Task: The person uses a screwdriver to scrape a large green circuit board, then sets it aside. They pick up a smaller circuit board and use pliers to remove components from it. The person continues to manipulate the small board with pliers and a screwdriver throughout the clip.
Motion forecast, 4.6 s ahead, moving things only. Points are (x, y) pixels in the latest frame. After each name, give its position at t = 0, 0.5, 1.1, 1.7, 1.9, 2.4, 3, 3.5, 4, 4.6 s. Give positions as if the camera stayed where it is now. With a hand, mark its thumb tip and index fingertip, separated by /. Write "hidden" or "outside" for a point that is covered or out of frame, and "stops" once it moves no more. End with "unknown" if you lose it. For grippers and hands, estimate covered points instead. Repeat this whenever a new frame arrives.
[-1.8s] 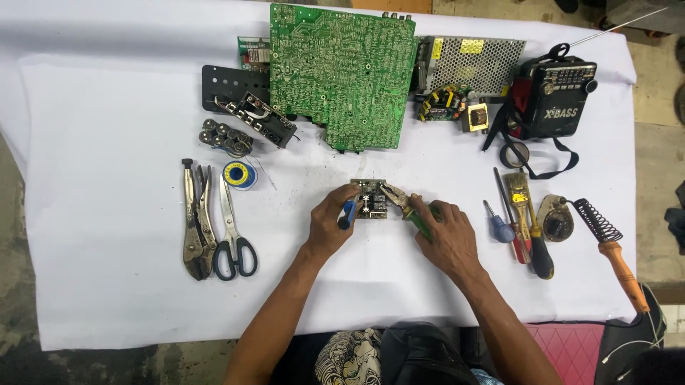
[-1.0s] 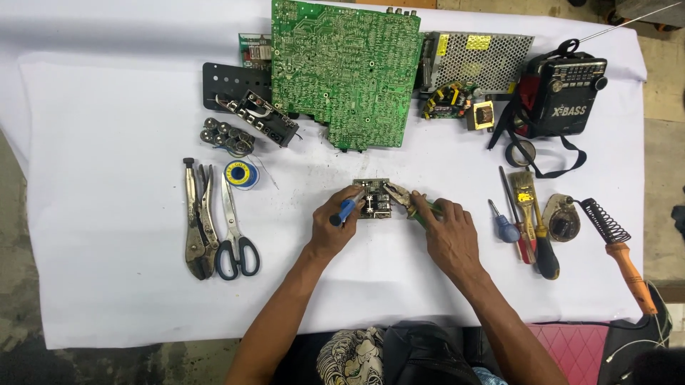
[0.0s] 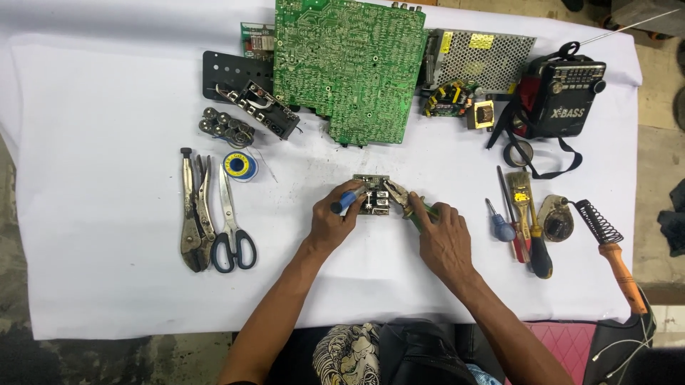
green-handled combination pliers: (409, 207) (410, 205) (439, 198) (430, 217) (425, 195) (416, 192) (411, 200) stops
right hand: (427, 232)/(415, 197) (432, 230)/(416, 195) (441, 235)/(440, 214) (432, 259)/(418, 232) (445, 228)/(434, 202) (441, 219)/(425, 199) (431, 229)/(426, 215) (424, 234)/(421, 218) (430, 240)/(425, 215) (431, 228)/(427, 218)

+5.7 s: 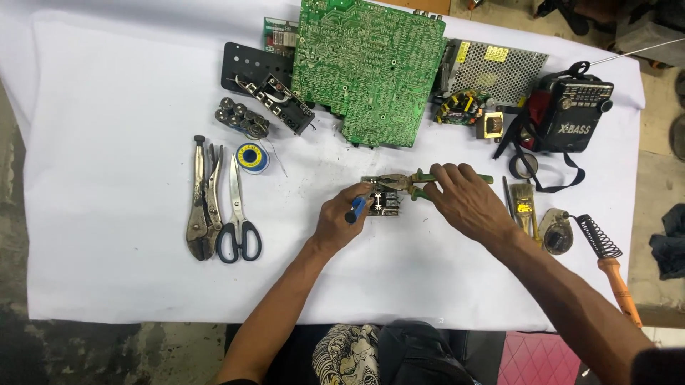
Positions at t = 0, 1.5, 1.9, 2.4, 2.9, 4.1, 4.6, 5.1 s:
green-handled combination pliers: (415, 184) (420, 182) (443, 235) (424, 234) (425, 236) (426, 215) (413, 195) (410, 192)
right hand: (438, 195)/(437, 190) (448, 197)/(439, 186) (446, 261)/(445, 244) (438, 258)/(433, 241) (438, 262)/(433, 249) (444, 243)/(435, 228) (438, 210)/(425, 203) (431, 209)/(424, 200)

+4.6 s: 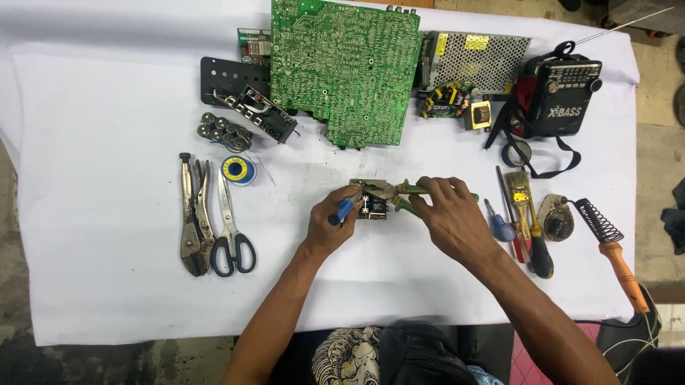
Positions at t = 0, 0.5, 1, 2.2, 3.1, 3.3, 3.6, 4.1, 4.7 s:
green-handled combination pliers: (400, 194) (398, 190) (398, 180) (396, 178) (424, 204) (419, 230) (412, 235) (410, 229) (421, 202)
blue screwdriver with black cap: (345, 210) (344, 211) (342, 218) (343, 218) (340, 215) (334, 213) (340, 220) (331, 216) (328, 220)
right hand: (427, 207)/(413, 201) (420, 207)/(412, 198) (429, 190)/(416, 187) (418, 181)/(410, 179) (449, 222)/(436, 210) (439, 253)/(428, 237) (435, 247)/(422, 240) (432, 241)/(421, 234) (445, 216)/(433, 209)

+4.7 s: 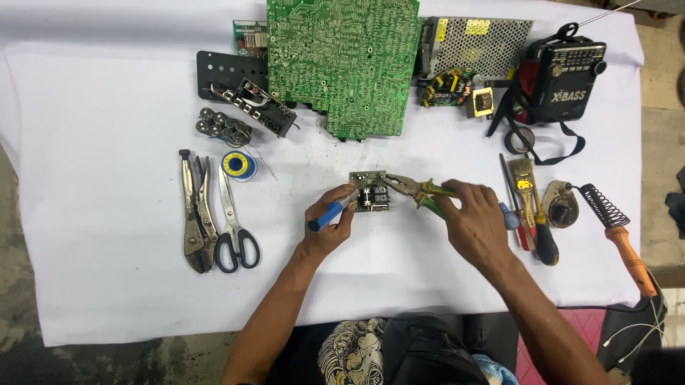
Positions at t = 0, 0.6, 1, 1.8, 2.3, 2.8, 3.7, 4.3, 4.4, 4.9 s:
green-handled combination pliers: (424, 192) (411, 178) (403, 175) (395, 176) (401, 171) (399, 172) (394, 173) (391, 173) (388, 175) (384, 175)
blue screwdriver with black cap: (331, 213) (342, 209) (343, 210) (348, 210) (349, 213) stops
right hand: (448, 206)/(436, 199) (435, 180)/(429, 178) (434, 170)/(425, 171) (431, 171)/(421, 169) (450, 168)/(431, 166) (439, 168)/(423, 166) (426, 169)/(421, 164) (424, 169)/(418, 165) (417, 169)/(414, 165) (413, 169)/(414, 165)

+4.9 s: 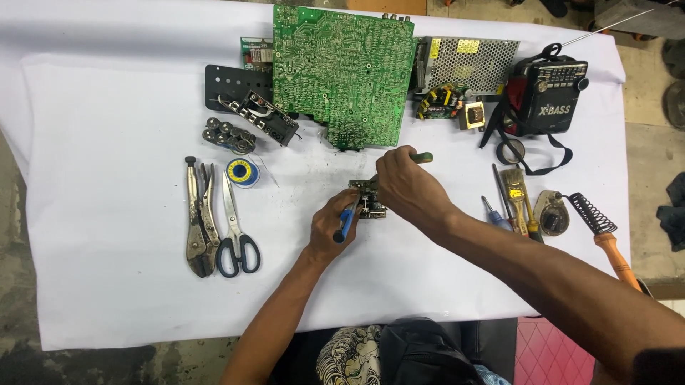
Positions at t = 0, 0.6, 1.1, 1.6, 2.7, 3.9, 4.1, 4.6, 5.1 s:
green-handled combination pliers: (381, 182) (381, 181) (418, 193) (410, 208) (408, 205) (417, 230) (411, 228) (396, 193) (395, 185)
blue screwdriver with black cap: (346, 222) (347, 218) (349, 220) (347, 221) (351, 223) (320, 196) (325, 187) (332, 200) (336, 203)
left hand: (361, 207)/(358, 195) (361, 206)/(358, 196) (362, 206)/(358, 195) (362, 207)/(357, 194) (363, 209)/(360, 196) (347, 197)/(347, 186) (347, 192)/(348, 182) (349, 199)/(349, 189) (352, 200)/(350, 187)
right hand: (408, 176)/(409, 173) (406, 176)/(410, 172) (442, 206)/(429, 197) (427, 230)/(420, 216) (429, 228)/(418, 215) (419, 255)/(417, 239) (421, 253)/(417, 236) (426, 206)/(406, 196) (424, 189)/(413, 187)

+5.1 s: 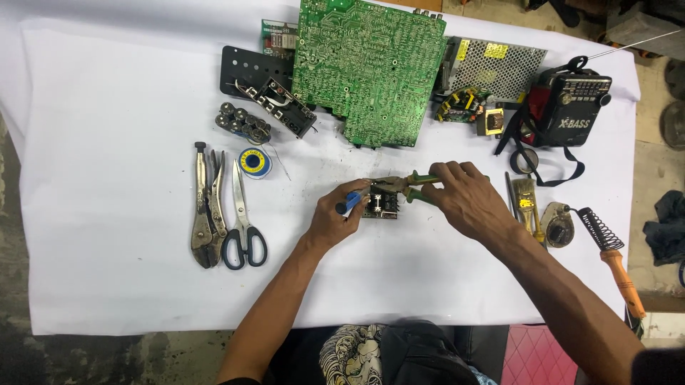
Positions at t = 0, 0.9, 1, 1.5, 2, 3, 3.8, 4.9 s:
green-handled combination pliers: (411, 186) (419, 189) (417, 189) (419, 188) (412, 188) (414, 190) (423, 227) (422, 234)
blue screwdriver with black cap: (351, 201) (357, 206) (356, 207) (358, 213) (349, 210) (347, 206) (351, 223) (371, 201)
left hand: (368, 199)/(367, 186) (372, 202)/(370, 187) (372, 200)/(371, 187) (374, 202)/(374, 189) (369, 202)/(369, 188) (369, 199)/(369, 187) (371, 207)/(371, 197) (388, 210)/(391, 201)
right hand: (441, 193)/(429, 191) (445, 196)/(434, 193) (443, 194)/(433, 193) (444, 196)/(436, 193) (440, 197)/(432, 193) (438, 195)/(431, 179) (433, 250)/(427, 257) (424, 274)/(420, 269)

